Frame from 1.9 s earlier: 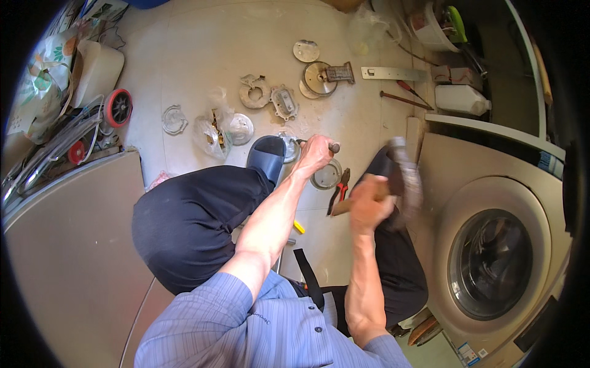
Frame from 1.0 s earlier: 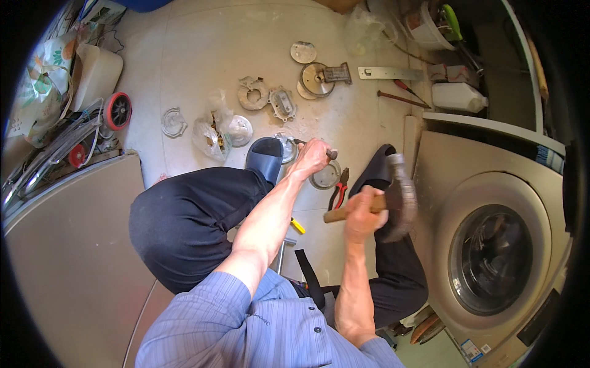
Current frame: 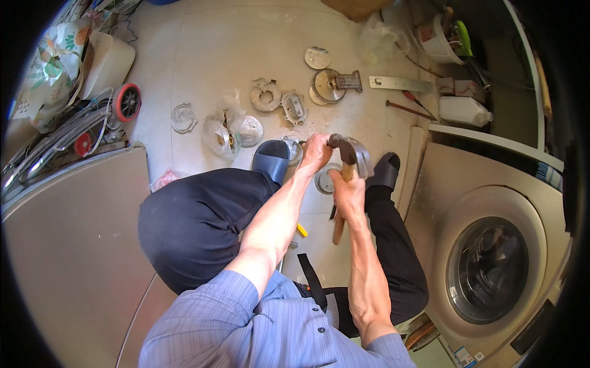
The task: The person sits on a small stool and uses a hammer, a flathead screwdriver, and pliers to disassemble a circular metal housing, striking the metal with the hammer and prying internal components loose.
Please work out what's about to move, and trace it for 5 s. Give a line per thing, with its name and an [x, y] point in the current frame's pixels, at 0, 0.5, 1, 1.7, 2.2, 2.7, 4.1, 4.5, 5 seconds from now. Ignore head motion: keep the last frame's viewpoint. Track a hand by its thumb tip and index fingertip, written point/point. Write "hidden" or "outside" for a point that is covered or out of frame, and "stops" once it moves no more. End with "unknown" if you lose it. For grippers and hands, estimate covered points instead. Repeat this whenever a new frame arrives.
claw hammer with wooden handle: [348, 172] [354, 175] [375, 178] [369, 206] [359, 202] stops
steel chisel: [316, 143] [315, 145] [313, 146] [324, 167] [317, 159] stops
left hand: [341, 142]/[334, 148] [337, 143]/[329, 148] [334, 144]/[325, 149] [341, 176]/[337, 177] [339, 162]/[328, 167] [340, 161]/[329, 165] [342, 159]/[332, 164] [340, 161]/[331, 165] [330, 165]/[330, 166]
right hand: [333, 171]/[336, 176] [338, 171]/[340, 177] [353, 166]/[351, 176] [355, 200]/[354, 207] [345, 198]/[345, 205] stops

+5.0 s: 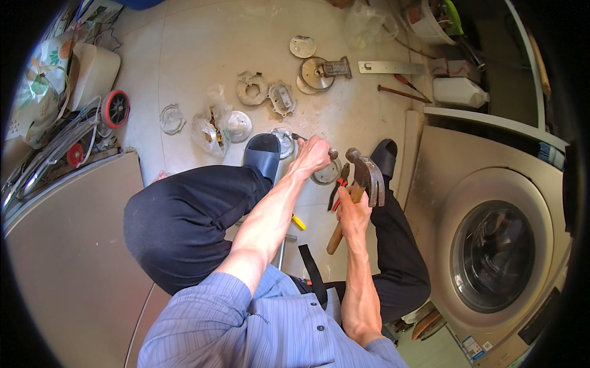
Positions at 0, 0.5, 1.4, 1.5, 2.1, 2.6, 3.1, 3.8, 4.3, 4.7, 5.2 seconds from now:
claw hammer with wooden handle: [358, 191] [361, 191] [387, 190] [361, 191] [344, 178] [356, 178] [359, 186] [335, 186] [350, 189] [346, 188] [360, 174]
steel chisel: [314, 146] [314, 146] [307, 144] [313, 142] [303, 138] [300, 135] [303, 137] [288, 131] [310, 145] [307, 140] [310, 135]
left hand: [326, 154]/[326, 155] [323, 156]/[324, 155] [323, 149]/[319, 151] [329, 151]/[325, 151] [327, 144]/[317, 145] [325, 138]/[308, 142] [324, 140]/[313, 144] [309, 122]/[300, 133] [335, 145]/[321, 152] [332, 136]/[318, 144] [332, 128]/[322, 136]
right hand: [341, 188]/[345, 192] [345, 186]/[348, 191] [372, 172]/[369, 179] [343, 177]/[343, 182] [330, 173]/[333, 177] [336, 170]/[337, 175] [338, 172]/[336, 179] [322, 182]/[326, 188] [335, 184]/[338, 191] [332, 185]/[334, 192] [340, 164]/[341, 171]

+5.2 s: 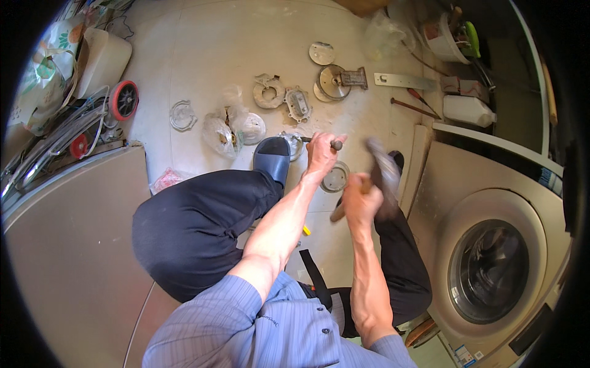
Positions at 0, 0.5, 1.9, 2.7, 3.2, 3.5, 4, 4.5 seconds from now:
claw hammer with wooden handle: [371, 186] [351, 179] [351, 165] [371, 212] [368, 212] [370, 211] [373, 209] [385, 204]
steel chisel: [321, 143] [319, 140] [314, 138] [325, 157] [322, 157] [322, 155] stops
left hand: [343, 138]/[333, 145] [345, 137]/[335, 145] [338, 132]/[332, 137] [349, 160]/[337, 165] [345, 160]/[334, 164] [346, 159]/[334, 162] [347, 149]/[335, 155] [345, 150]/[335, 156]
right hand: [352, 176]/[352, 182] [349, 179]/[352, 185] [340, 172]/[344, 175] [354, 209]/[357, 214] [351, 209]/[356, 212] [354, 207]/[357, 213] [357, 205]/[360, 209] [370, 196]/[369, 200]

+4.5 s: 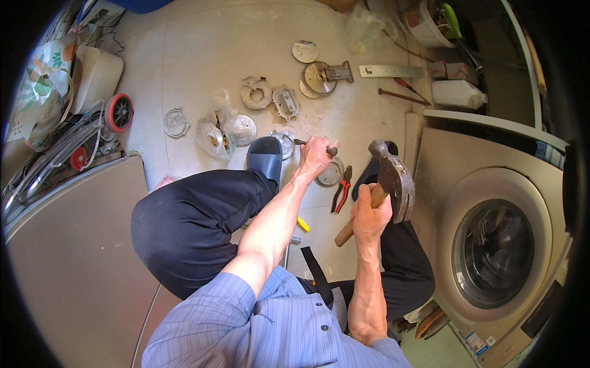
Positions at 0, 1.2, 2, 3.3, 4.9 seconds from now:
claw hammer with wooden handle: [379, 193] [386, 187] [366, 200] [357, 206] [370, 213]
steel chisel: [315, 147] [310, 145] [318, 155] [315, 149] [320, 163]
left hand: [338, 144]/[328, 151] [332, 142]/[323, 149] [336, 160]/[328, 162] [335, 149]/[327, 153] [337, 168]/[335, 162]
right hand: [363, 186]/[363, 190] [360, 175]/[358, 178] [349, 197]/[351, 204] [343, 205]/[345, 210] [355, 209]/[357, 216]

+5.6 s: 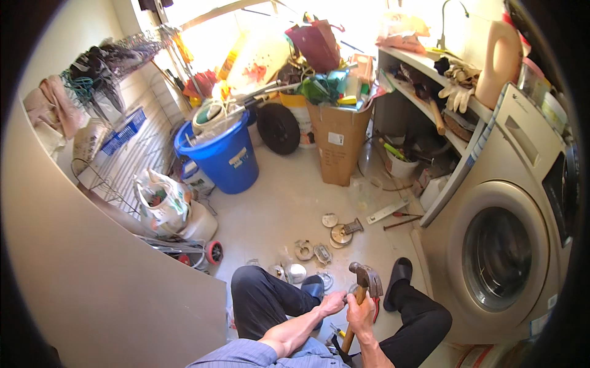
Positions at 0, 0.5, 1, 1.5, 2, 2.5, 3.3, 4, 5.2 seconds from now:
claw hammer with wooden handle: [360, 293] [379, 325] [403, 303] [391, 281] [368, 269] [366, 270] [374, 281] [363, 305] [365, 300]
steel chisel: [336, 299] [340, 303] [347, 301] [355, 298] [351, 283] [354, 291] [355, 296] [347, 297] [361, 294]
left hand: [345, 299]/[345, 297] [350, 303]/[357, 296] [357, 302]/[364, 298] [367, 302]/[360, 304] [365, 287]/[358, 291] [369, 296]/[362, 299] [349, 280]/[353, 291] [347, 293]/[346, 307] [322, 285]/[314, 288]
right hand: [350, 295]/[351, 299] [357, 302]/[358, 302] [369, 300]/[372, 293] [384, 298]/[384, 302] [373, 302]/[375, 304] [371, 305]/[372, 308] [371, 308]/[375, 308] [348, 313]/[354, 313] [357, 322]/[364, 321]

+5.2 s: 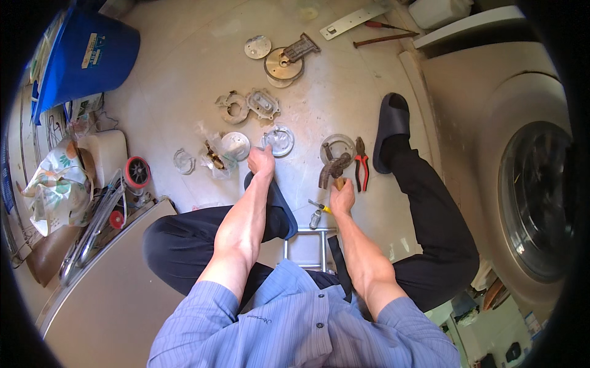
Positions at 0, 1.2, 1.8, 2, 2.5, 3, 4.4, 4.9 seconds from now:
claw hammer with wooden handle: [339, 182] [343, 196] stops
circular silver metal housing: [277, 141] [254, 116] [307, 139] [321, 155] [316, 166] [328, 147] [315, 153] [330, 158]
yellow-handled flathead screwdriver: [324, 208] hidden [340, 181] [427, 197] [407, 211] [404, 207] [362, 204] [355, 178]
left hand: [270, 145]/[261, 151] [223, 99]/[222, 80] [288, 95]/[301, 78] [310, 105]/[315, 79] [314, 107]/[319, 98] [305, 113]/[323, 85] [277, 86]/[329, 76] [311, 103]/[344, 93]
right hand: [334, 183]/[342, 180] [328, 199]/[329, 197] [338, 191]/[339, 182] [394, 181]/[387, 166] [366, 182]/[358, 178] [364, 177]/[359, 174] [336, 179]/[348, 160] [331, 166]/[340, 151]

